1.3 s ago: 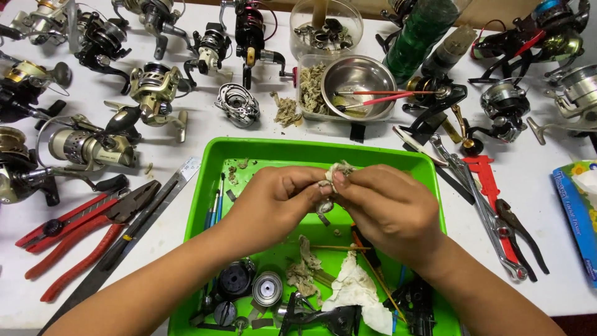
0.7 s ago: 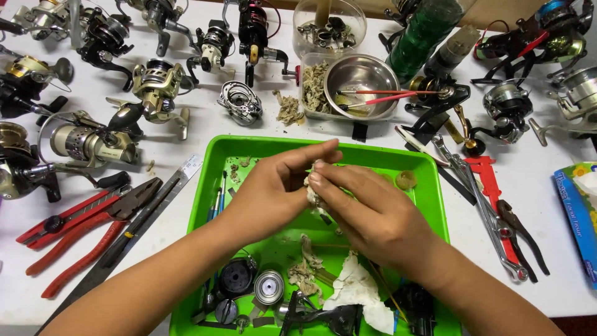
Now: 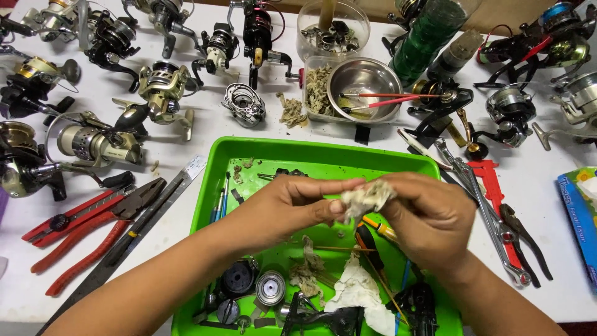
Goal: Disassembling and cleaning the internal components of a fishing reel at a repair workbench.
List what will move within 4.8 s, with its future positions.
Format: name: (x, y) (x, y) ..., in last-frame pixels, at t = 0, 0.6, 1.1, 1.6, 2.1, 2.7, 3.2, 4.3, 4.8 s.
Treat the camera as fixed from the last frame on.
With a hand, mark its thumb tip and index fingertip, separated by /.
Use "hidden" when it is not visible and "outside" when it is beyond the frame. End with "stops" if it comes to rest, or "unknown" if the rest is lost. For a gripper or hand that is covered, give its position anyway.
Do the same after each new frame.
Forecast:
soiled crumpled tissue wad: (366, 199) (348, 191) (365, 235) (371, 272) stops
white tissue sheet: (359, 293) (359, 293) (359, 293) (380, 316) (379, 250) (306, 205) (325, 208) (336, 243) (387, 190)
left hand: (342, 211)/(362, 182) (327, 221)/(343, 184) (317, 241)/(343, 192) (258, 150)/(318, 142) (330, 196)/(355, 167) (309, 166)/(307, 202) (330, 203)/(342, 169) (340, 236)/(367, 231) (375, 279)/(416, 282)
right hand: (374, 200)/(373, 188) (360, 195)/(356, 182) (383, 259)/(360, 240) (380, 309)/(364, 304) (380, 243)/(373, 220) (354, 219)/(344, 194) (341, 205)/(331, 190) (346, 235)/(322, 218) (387, 198)/(386, 179)

